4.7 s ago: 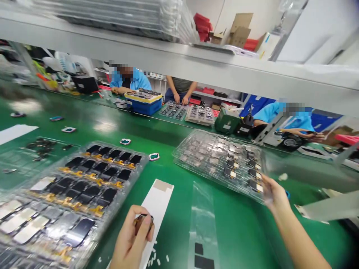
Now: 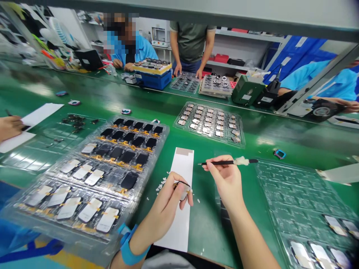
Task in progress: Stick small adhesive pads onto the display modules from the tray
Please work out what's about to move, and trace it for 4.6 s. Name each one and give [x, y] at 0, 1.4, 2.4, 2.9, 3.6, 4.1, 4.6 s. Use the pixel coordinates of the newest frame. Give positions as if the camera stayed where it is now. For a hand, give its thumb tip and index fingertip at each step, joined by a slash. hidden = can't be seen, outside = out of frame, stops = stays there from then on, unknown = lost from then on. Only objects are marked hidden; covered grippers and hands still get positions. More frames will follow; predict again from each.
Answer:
black tweezers with taped handle: [227, 162] [232, 168] [206, 207] [191, 206] [195, 202] [195, 199] [209, 185]
display module with orange flex cable: [182, 190] hidden [112, 179] stops
display module with orange flex cable: [129, 180] [128, 180] [179, 189] stops
left hand: [182, 182]/[185, 191] [125, 179]/[124, 178] [182, 189]/[182, 189] [186, 185]/[186, 190] [185, 187]/[188, 189] [184, 185]/[188, 188] [183, 184]/[185, 187]
right hand: [207, 161]/[214, 161] [206, 168]/[215, 166] [198, 196]/[193, 194] [195, 188]/[188, 183] [193, 187]/[187, 185] [194, 186]/[188, 188] [199, 182]/[195, 183]

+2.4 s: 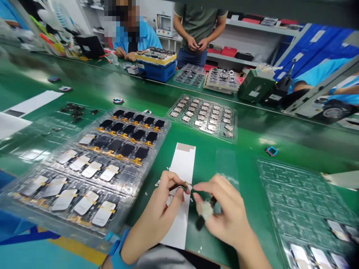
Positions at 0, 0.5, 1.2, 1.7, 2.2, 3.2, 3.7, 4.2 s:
black tweezers with taped handle: [208, 208] [191, 205] [195, 202] [196, 198] [211, 184] [210, 181] [210, 182] [209, 189]
right hand: [199, 196]/[194, 194] [195, 186]/[188, 181] [194, 185]/[187, 183] [195, 185]/[188, 186] [201, 180]/[196, 181] [188, 185]/[187, 191] [185, 184]/[186, 189] [187, 184]/[187, 188]

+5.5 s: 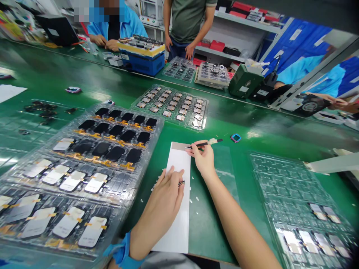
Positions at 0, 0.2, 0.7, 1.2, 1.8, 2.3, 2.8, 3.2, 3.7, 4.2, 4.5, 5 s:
black tweezers with taped handle: [204, 143] [204, 144] [204, 144] [204, 144] [227, 144] [233, 201] [232, 201] [231, 201] [231, 201] [260, 207] [254, 206] [249, 205]
display module with orange flex cable: [179, 183] [180, 183] [180, 182] [180, 182] [178, 179] [185, 186] [186, 186] [186, 186] [185, 187] [160, 205] [111, 192] [114, 178]
small gray adhesive pad: hidden hidden hidden [185, 148] [195, 148] [190, 185] [191, 183] [191, 184] [190, 185] hidden hidden hidden
left hand: [182, 184]/[185, 180] [182, 184]/[185, 182] [182, 184]/[185, 182] [183, 185]/[185, 183] [182, 178]/[183, 179] [181, 179]/[185, 180] [182, 180]/[185, 183] [182, 179]/[185, 184] [185, 181]/[183, 185] [166, 205]/[157, 206] [126, 188]/[118, 192] [121, 178]/[119, 176]
right hand: [192, 142]/[195, 144] [192, 142]/[194, 145] [192, 142]/[194, 144] [192, 142]/[194, 145] [205, 145]/[208, 146] [214, 191]/[216, 194] [212, 190]/[217, 193] [211, 190]/[216, 194] [210, 191]/[214, 193] [235, 192]/[244, 196] [228, 193]/[237, 197] [224, 196]/[231, 198]

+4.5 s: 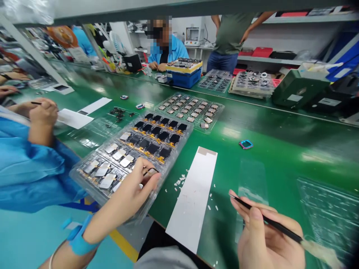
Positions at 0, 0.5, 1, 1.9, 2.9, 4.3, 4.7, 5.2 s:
black tweezers with taped handle: [283, 229] [277, 226] [271, 221] [222, 234] [235, 197] [240, 202] [239, 206] [233, 196]
display module with orange flex cable: [149, 173] [150, 166] [152, 171] stops
display module with orange flex cable: [135, 139] [135, 139] [135, 137] [206, 196] [202, 191] [204, 195] [204, 195] [205, 198]
left hand: [158, 173]/[153, 175] [155, 166]/[154, 165] [137, 139]/[135, 137] [213, 198]/[214, 203] [205, 189]/[204, 193] [208, 195]/[206, 197] stops
right hand: [250, 206]/[262, 213] [246, 207]/[254, 213] [242, 203]/[251, 210] [222, 204]/[218, 198] [222, 191]/[216, 185] [209, 196]/[209, 200] [212, 194]/[213, 200] [217, 190]/[215, 197]

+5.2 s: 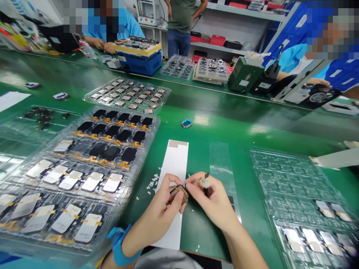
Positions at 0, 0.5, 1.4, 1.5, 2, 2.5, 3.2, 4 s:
black tweezers with taped handle: [204, 184] [197, 138] [193, 139] [193, 138] [228, 191] [229, 199] stops
display module with orange flex cable: [179, 194] [176, 177] [175, 177] [175, 176] [175, 185] [182, 186] stops
small gray adhesive pad: hidden [178, 144] [174, 145] [174, 145] [181, 182] [188, 182] [189, 181] [188, 184]
left hand: [182, 188]/[181, 190] [177, 180]/[181, 179] [177, 179]/[181, 177] [176, 178]/[180, 177] [174, 175]/[177, 179] [180, 178]/[186, 180] [181, 179]/[186, 180] [180, 182]/[184, 182]
right hand: [189, 183]/[189, 190] [183, 135]/[187, 139] [179, 140]/[185, 140] [179, 139]/[185, 140] [207, 183]/[210, 184] [209, 189]/[213, 192] stops

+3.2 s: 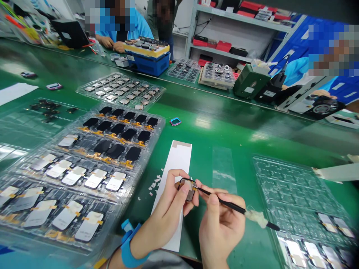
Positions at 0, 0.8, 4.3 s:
black tweezers with taped handle: [234, 207] [235, 207] [262, 212]
left hand: [186, 182]/[191, 183] [185, 186]/[188, 185] [95, 141]/[99, 132]
right hand: [213, 194]/[219, 197] [213, 195]/[219, 198] [234, 193]/[237, 194]

